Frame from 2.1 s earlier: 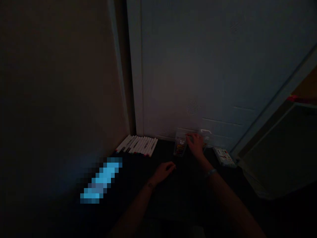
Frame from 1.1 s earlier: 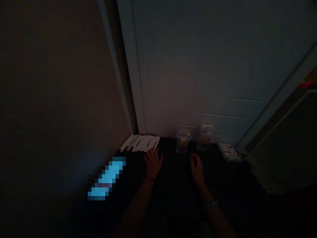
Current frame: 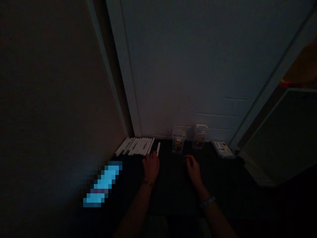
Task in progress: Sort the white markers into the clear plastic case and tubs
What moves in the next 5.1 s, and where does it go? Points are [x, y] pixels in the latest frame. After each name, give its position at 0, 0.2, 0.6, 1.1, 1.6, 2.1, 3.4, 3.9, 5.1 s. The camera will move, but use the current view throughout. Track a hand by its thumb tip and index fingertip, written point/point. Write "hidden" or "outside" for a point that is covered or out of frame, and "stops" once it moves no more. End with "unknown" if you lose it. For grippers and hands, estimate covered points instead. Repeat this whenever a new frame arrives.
white marker with yellow end: [158, 149] [159, 145] [172, 158] [176, 159] stops
left hand: [159, 157]/[158, 154] [153, 154]/[154, 151] [160, 155]/[163, 157] [168, 157]/[170, 159] [167, 156]/[168, 161] [167, 156]/[168, 162] [167, 156]/[167, 161] [167, 157]/[169, 159] [167, 157]/[169, 159]

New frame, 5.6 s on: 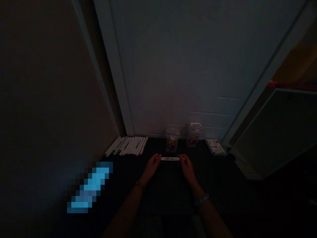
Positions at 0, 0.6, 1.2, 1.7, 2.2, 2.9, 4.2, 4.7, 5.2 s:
white marker with yellow end: [170, 159] [170, 156] [170, 156] [170, 155] [165, 157] [167, 162] [161, 162] [169, 163] [162, 157]
left hand: [162, 157]/[161, 161] [160, 156]/[160, 155] [160, 156]/[160, 153] [159, 155]/[160, 152] [158, 155]/[160, 152] [170, 164]/[170, 160] [164, 161]/[164, 163] [166, 160]/[168, 161] [153, 150]/[156, 152]
right hand: [182, 157]/[178, 157] [181, 157]/[180, 154] [181, 157]/[179, 155] [180, 157]/[179, 155] [173, 164]/[170, 159] [171, 166]/[168, 161] [159, 164]/[156, 158] [168, 166]/[165, 160] [173, 160]/[171, 162]

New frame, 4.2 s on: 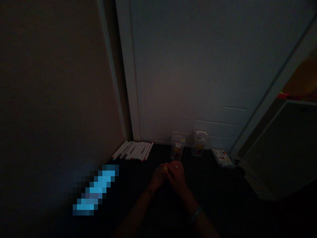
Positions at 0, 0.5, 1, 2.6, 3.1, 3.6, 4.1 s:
white marker with yellow end: [165, 169] [174, 171] [167, 164] [168, 170] stops
left hand: [169, 168]/[169, 170] [170, 168]/[173, 168] [158, 156]/[161, 158] [168, 155]/[171, 153] stops
right hand: [164, 171]/[161, 165] [173, 173]/[170, 167] [178, 168]/[176, 170] [168, 190]/[165, 178] stops

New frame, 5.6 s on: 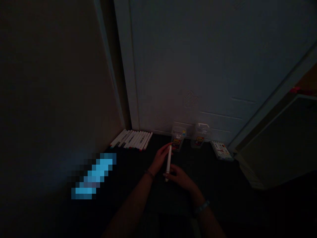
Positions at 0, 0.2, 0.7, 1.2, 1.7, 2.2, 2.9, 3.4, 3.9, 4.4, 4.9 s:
white marker with yellow end: [169, 161] [169, 161] [171, 159] [170, 159] [170, 159] [170, 159] [170, 159] [169, 156] [169, 157] [171, 154] [162, 155]
left hand: [170, 148]/[172, 143] [170, 147]/[172, 143] [170, 148]/[172, 143] [170, 147]/[173, 144] [171, 149]/[173, 147] [171, 150]/[173, 147] [170, 149]/[171, 146] [166, 148]/[167, 144] [165, 147]/[166, 145] [171, 149]/[172, 150] [165, 146]/[167, 151]
right hand: [165, 176]/[165, 171] [165, 176]/[165, 170] [168, 170]/[167, 167] [168, 169]/[167, 166] [169, 168]/[167, 166] [169, 167]/[167, 167] [170, 167]/[167, 166] [172, 163]/[168, 162] [172, 163]/[168, 162] [174, 161]/[169, 160] [188, 160]/[184, 156]

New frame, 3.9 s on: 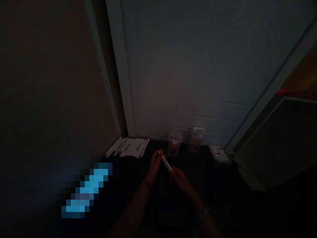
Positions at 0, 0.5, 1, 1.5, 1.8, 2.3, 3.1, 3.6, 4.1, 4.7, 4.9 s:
white marker with yellow end: [167, 163] [168, 160] [160, 161] [167, 169] [171, 174] [183, 160] [182, 160] [178, 157] [181, 159] [193, 129] [182, 129]
left hand: [163, 153]/[163, 150] [168, 155]/[170, 155] [162, 152]/[165, 157] [173, 163]/[177, 173] [178, 170]/[180, 175] [175, 161]/[176, 161] [172, 158]/[174, 158] [170, 157]/[170, 156] [164, 154]/[165, 151] [170, 158]/[169, 150] [170, 158]/[169, 150]
right hand: [170, 169]/[166, 168] [172, 167]/[167, 166] [186, 165]/[182, 161] [187, 162]/[180, 162] [187, 161]/[182, 162] [199, 162]/[193, 160] [196, 161]/[192, 159] [189, 160]/[188, 157] [195, 159]/[191, 157] [203, 129]/[200, 129] [187, 125]/[186, 126]

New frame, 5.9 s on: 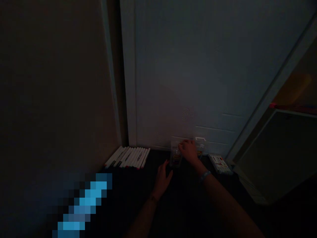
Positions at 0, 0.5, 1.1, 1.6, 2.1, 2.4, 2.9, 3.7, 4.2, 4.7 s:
white marker: [146, 158] [146, 158] [146, 158] [148, 157] [151, 158] [160, 172] [172, 173] [175, 170] stops
left hand: [172, 171]/[169, 161] [172, 171]/[169, 161] [151, 163]/[148, 157] [147, 166]/[144, 163] [144, 162]/[143, 161] [146, 163]/[150, 163] [159, 164]/[162, 169] [166, 168]/[167, 167] stops
right hand: [180, 145]/[180, 145] [186, 161]/[190, 153] [185, 170]/[189, 166] [182, 172]/[186, 166] [184, 171]/[185, 167] [180, 172]/[175, 172] [179, 171]/[178, 174] [191, 169]/[185, 169] stops

